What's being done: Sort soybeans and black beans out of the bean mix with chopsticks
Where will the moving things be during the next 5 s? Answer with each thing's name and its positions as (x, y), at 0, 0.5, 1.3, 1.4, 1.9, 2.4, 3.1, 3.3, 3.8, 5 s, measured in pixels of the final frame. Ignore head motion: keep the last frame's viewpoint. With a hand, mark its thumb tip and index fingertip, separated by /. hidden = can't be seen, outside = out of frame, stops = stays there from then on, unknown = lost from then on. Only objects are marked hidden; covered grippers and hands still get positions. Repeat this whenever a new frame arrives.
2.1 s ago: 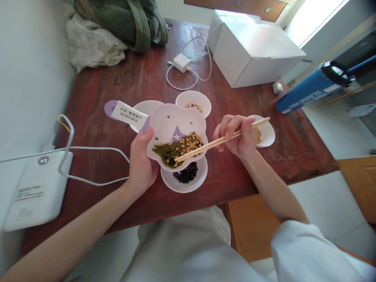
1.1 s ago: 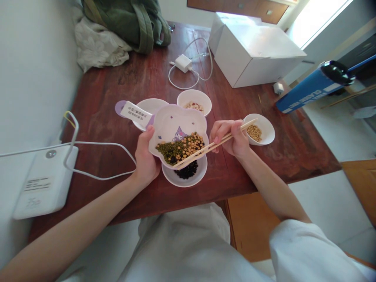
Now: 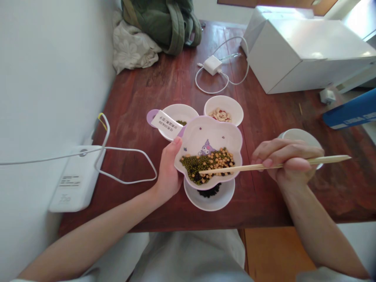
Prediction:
pair of wooden chopsticks: (271, 165) (257, 167) (257, 169) (261, 167) (260, 166) (263, 163) (271, 168) (266, 169) (266, 168) (263, 167)
left hand: (181, 135)/(193, 141) (181, 135)/(194, 137) (181, 135)/(195, 139) (181, 135)/(195, 138) (180, 135)/(195, 135) (181, 134)/(196, 134) (181, 135)/(195, 139) (181, 134)/(195, 135) (181, 134)/(195, 136) (181, 135)/(196, 141)
right hand: (294, 171)/(263, 168) (270, 172)/(251, 170) (285, 174)/(256, 172) (290, 169)/(260, 170) (285, 167)/(257, 169) (293, 159)/(262, 166) (286, 172)/(261, 170) (278, 173)/(256, 170) (280, 165)/(259, 170) (270, 169)/(253, 168)

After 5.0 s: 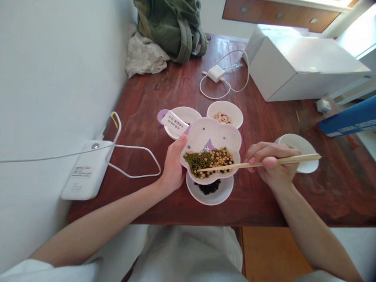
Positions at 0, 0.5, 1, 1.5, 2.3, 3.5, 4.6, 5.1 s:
pair of wooden chopsticks: (258, 164) (258, 165) (268, 163) (253, 162) (253, 164) (247, 161) (258, 158) (254, 160)
right hand: (265, 164)/(250, 165) (276, 160)/(255, 165) (269, 157)/(255, 164) (262, 153)/(249, 162) (260, 158)/(247, 164) (257, 145)/(247, 160) (273, 143)/(257, 159) (267, 144)/(253, 160)

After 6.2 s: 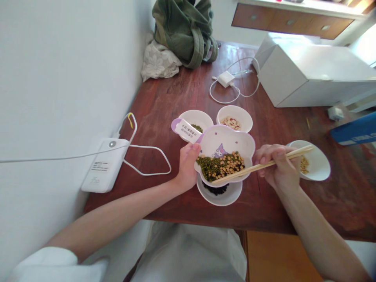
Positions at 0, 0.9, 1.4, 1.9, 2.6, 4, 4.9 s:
pair of wooden chopsticks: (262, 165) (262, 164) (268, 164) (273, 164) (267, 165) (270, 166) (266, 165)
left hand: (199, 141)/(203, 151) (199, 142)/(211, 134) (200, 142)/(209, 134) (200, 142)/(209, 135) stops
right hand: (278, 149)/(262, 164) (276, 155)/(260, 165) (284, 154)/(266, 166) (283, 155)/(268, 166) (279, 162)/(262, 168) (285, 157)/(267, 168) (270, 152)/(260, 165)

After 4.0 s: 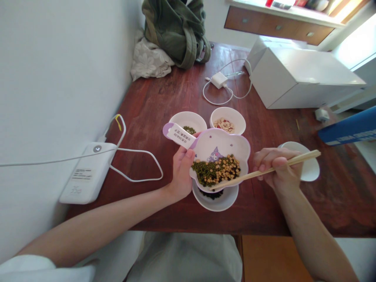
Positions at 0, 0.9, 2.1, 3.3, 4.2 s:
right hand: (279, 162)/(261, 173) (263, 156)/(254, 169) (270, 155)/(259, 169) (265, 157)/(255, 170) (265, 156)/(258, 171)

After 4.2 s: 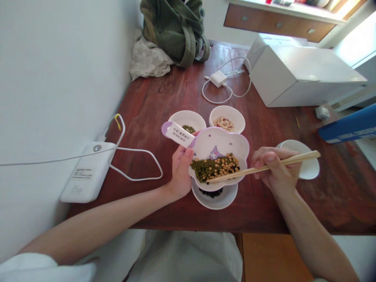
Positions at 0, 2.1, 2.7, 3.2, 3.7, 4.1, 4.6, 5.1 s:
flower-shaped purple and white bowl with handle: (219, 158) (218, 159) (218, 160) (214, 152) (210, 145) stops
pair of wooden chopsticks: (263, 168) (233, 276) (214, 238) (216, 237) (218, 237) outside (238, 191) (235, 189)
left hand: (190, 146)/(202, 141) (193, 148)/(199, 159) (193, 148)/(199, 156) unknown
right hand: (264, 154)/(256, 169) (214, 272)/(204, 264) (204, 238)/(197, 229) unknown

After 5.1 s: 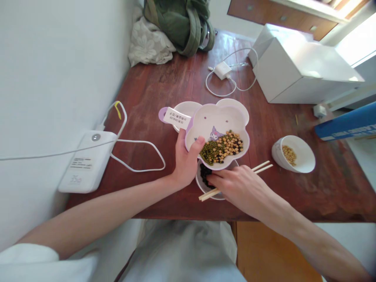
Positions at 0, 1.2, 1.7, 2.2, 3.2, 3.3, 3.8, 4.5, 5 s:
flower-shaped purple and white bowl with handle: (217, 136) (210, 140) (215, 147) (218, 149) (224, 149) stops
pair of wooden chopsticks: (236, 181) (317, 154) outside outside (284, 162) (278, 162) (271, 161) (273, 162) (269, 162)
left hand: (203, 135)/(199, 125) (192, 133)/(197, 133) (195, 135)/(199, 134) (193, 136)/(201, 133) (200, 139)/(208, 134) (201, 139)/(209, 133) (200, 139)/(209, 136) (194, 136)/(200, 135) (197, 136)/(205, 136)
right hand: (216, 182)/(215, 186) (298, 152)/(298, 159) outside/(370, 147) unknown

